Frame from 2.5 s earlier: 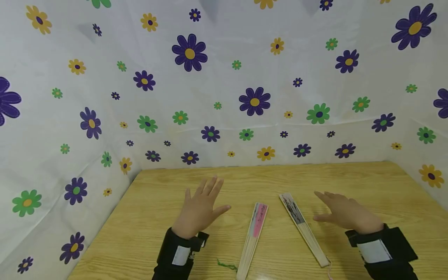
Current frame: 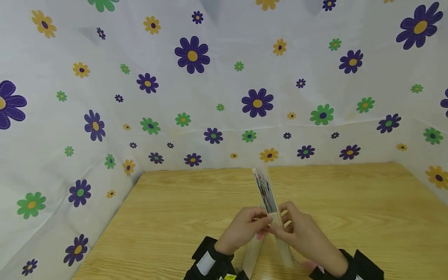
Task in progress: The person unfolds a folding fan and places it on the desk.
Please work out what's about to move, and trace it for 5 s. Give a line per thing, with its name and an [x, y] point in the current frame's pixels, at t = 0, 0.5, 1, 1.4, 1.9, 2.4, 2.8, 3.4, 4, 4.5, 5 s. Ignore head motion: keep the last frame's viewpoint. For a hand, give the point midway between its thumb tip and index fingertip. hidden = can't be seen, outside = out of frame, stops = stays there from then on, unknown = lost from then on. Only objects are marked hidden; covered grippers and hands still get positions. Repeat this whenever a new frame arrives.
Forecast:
bird-and-blossom folding fan with pink tassel: [272, 213] [273, 210] [272, 210] [273, 208] [274, 205] [275, 203] [275, 203] [276, 201] [276, 199] [277, 196] [277, 194]
left hand: [263, 216] [262, 212] [263, 213] [262, 213] [262, 213] [261, 213] [261, 212] [260, 211] [258, 210] [256, 207] [254, 206]
right hand: [264, 214] [265, 213] [267, 211] [270, 211] [276, 208] [278, 207] [279, 205] [282, 203] [283, 201] [285, 200] [287, 198]

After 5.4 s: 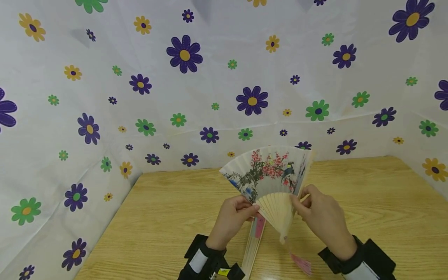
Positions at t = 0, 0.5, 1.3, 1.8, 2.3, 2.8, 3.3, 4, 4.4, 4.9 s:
bird-and-blossom folding fan with pink tassel: [273, 189] [273, 186] [273, 185] [273, 183] [273, 181] [273, 176] [273, 175] [273, 173] [274, 171] [273, 168]
left hand: [249, 203] [247, 202] [245, 200] [243, 197] [241, 195] [240, 193] [238, 192] [236, 190] [235, 189] [233, 188]
right hand: [284, 195] [286, 194] [285, 193] [288, 190] [289, 189] [291, 187] [292, 186] [293, 184] [294, 184] [296, 186]

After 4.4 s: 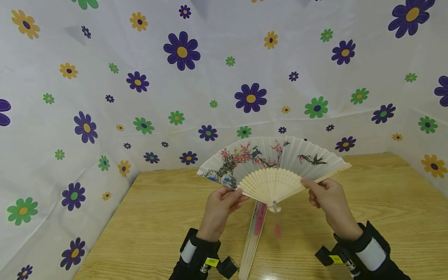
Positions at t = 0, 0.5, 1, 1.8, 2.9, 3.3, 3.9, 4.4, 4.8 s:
bird-and-blossom folding fan with pink tassel: [272, 169] [271, 166] [273, 165] [280, 166] [347, 189] [344, 190] stops
left hand: [233, 187] [232, 186] [230, 185] [238, 186] [304, 196] [268, 184] [204, 174] [208, 175] [220, 178]
right hand: [293, 181] [295, 183] [296, 184] [304, 176] unknown

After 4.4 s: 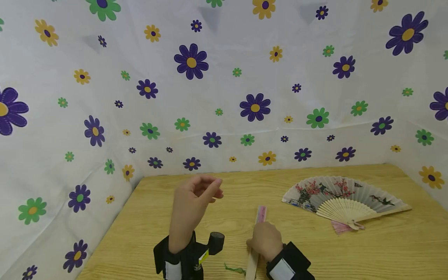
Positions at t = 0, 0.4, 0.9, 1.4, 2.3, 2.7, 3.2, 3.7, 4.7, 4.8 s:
pink and white folding fan with green tassel: [256, 244] [258, 244] [268, 213] [269, 200] [273, 196] [272, 196] [272, 192] [273, 189] stops
left hand: [215, 179] [226, 182] [246, 193] [260, 196] [257, 191] [256, 192] [254, 191] [252, 191] stops
right hand: [243, 238] [245, 237] [259, 215] [259, 206] [265, 198] [266, 197] [271, 194] [274, 193] [281, 192] [281, 192]

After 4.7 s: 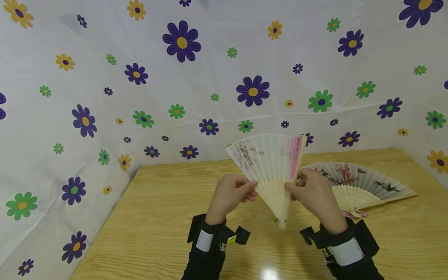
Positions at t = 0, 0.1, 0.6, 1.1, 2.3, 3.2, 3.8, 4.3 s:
pink and white folding fan with green tassel: [272, 177] [271, 177] [272, 174] [270, 173] [271, 172] [271, 170] [273, 161] [274, 160]
left hand: [248, 184] [248, 184] [246, 184] [244, 183] [240, 181] [238, 180] [237, 175] [236, 173]
right hand: [279, 182] [279, 182] [281, 182] [281, 181] [286, 179] [288, 178] [295, 172] [297, 172]

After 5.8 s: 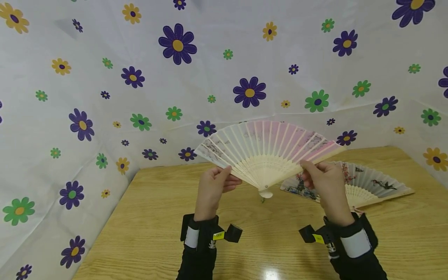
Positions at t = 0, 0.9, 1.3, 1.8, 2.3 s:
pink and white folding fan with green tassel: [267, 155] [253, 146] [244, 145] [239, 143] hidden
left hand: [225, 168] [210, 164] [200, 163] [194, 164] unknown
right hand: [289, 165] [279, 165] [272, 167] [265, 170] unknown

